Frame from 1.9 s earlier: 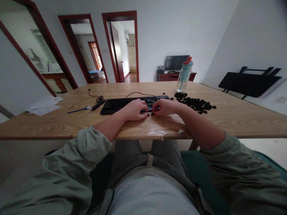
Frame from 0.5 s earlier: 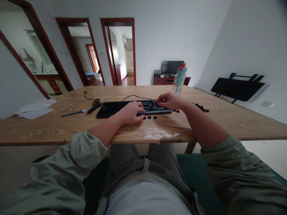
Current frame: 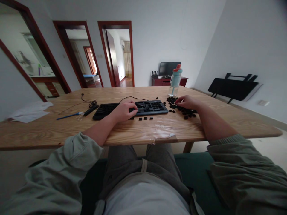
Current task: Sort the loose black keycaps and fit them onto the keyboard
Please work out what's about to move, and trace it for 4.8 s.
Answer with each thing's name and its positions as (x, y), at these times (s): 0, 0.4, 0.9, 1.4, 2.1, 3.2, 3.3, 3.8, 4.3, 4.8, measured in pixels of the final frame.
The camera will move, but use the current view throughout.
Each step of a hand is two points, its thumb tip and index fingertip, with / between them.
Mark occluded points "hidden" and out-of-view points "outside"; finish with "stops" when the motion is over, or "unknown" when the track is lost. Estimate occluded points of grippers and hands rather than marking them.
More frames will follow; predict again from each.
black keycap: hidden hidden hidden (170, 98) (147, 108) (163, 118) stops
left hand: (137, 110)/(137, 112) (136, 109)/(137, 109) (136, 110)/(137, 110) (137, 109)/(137, 109) (143, 110)/(146, 105) (137, 108)/(140, 108) (136, 108)/(139, 108) (134, 106)/(137, 105) stops
right hand: (178, 104)/(176, 104) (176, 103)/(176, 103) (170, 103)/(173, 105) (168, 100)/(170, 103) (146, 107)/(147, 108) (165, 120)/(163, 119) (164, 120)/(162, 120) (171, 102)/(169, 100) (172, 105)/(168, 103) (172, 98)/(172, 98)

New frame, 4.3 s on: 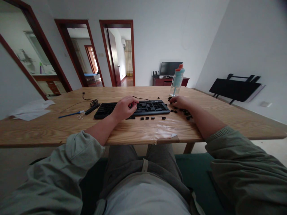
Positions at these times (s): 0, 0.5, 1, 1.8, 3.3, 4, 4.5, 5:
black keycap: hidden hidden hidden hidden (152, 102) (151, 105) (151, 106) (123, 109)
left hand: (135, 105)/(138, 104) (135, 105)/(137, 104) (134, 105)/(137, 104) (134, 105)/(137, 104) (154, 105)/(152, 102) (152, 107)/(151, 106) (150, 108)/(152, 105) (124, 112)/(124, 112)
right hand: (173, 105)/(169, 103) (173, 98)/(173, 98) (172, 101)/(172, 102) (173, 104)/(172, 103) (155, 104)/(153, 102) (152, 107)/(155, 110) (153, 109)/(153, 111) (155, 106)/(152, 107)

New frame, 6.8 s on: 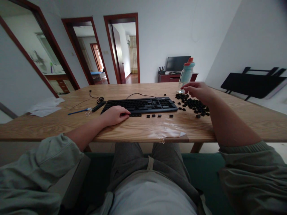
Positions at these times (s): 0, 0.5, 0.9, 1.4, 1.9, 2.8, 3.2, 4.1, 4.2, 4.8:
left hand: (128, 116)/(130, 115) (132, 106)/(133, 104) (145, 102)/(146, 102) (138, 98)/(137, 99) stops
right hand: (183, 89)/(181, 90) (188, 94)/(185, 93) (190, 100)/(185, 97) (194, 100)/(192, 98) (205, 101)/(204, 102) unknown

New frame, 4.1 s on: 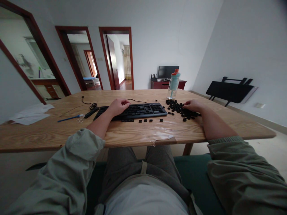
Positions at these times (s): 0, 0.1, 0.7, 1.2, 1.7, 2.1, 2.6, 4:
left hand: (130, 104)/(130, 105) (130, 104)/(130, 105) (130, 104)/(130, 105) (130, 104)/(130, 106) (130, 104)/(130, 105) (130, 105)/(130, 106) (131, 105)/(131, 106) (131, 110)/(130, 106)
right hand: (183, 109)/(184, 109) (184, 109)/(185, 109) (185, 108)/(187, 109) (177, 102)/(177, 103) (184, 103)/(185, 105) (186, 106)/(186, 106) (184, 108)/(184, 108) (187, 104)/(187, 105)

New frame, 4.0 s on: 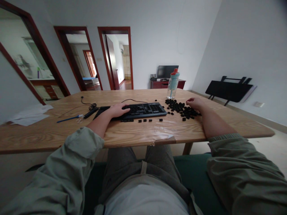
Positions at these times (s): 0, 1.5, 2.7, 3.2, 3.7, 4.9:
black keycap: (156, 100) (156, 100) (156, 100) (155, 100) (158, 101) (139, 101)
left hand: (130, 110)/(129, 106) (115, 118)/(116, 104) (112, 117)/(113, 107) (116, 108)/(117, 107) (117, 106)/(118, 105) (140, 103)/(140, 100)
right hand: (187, 104)/(186, 104) (173, 114)/(175, 114) (161, 105)/(163, 107) (156, 101)/(156, 101) (158, 101)/(159, 101) (150, 104)/(152, 103)

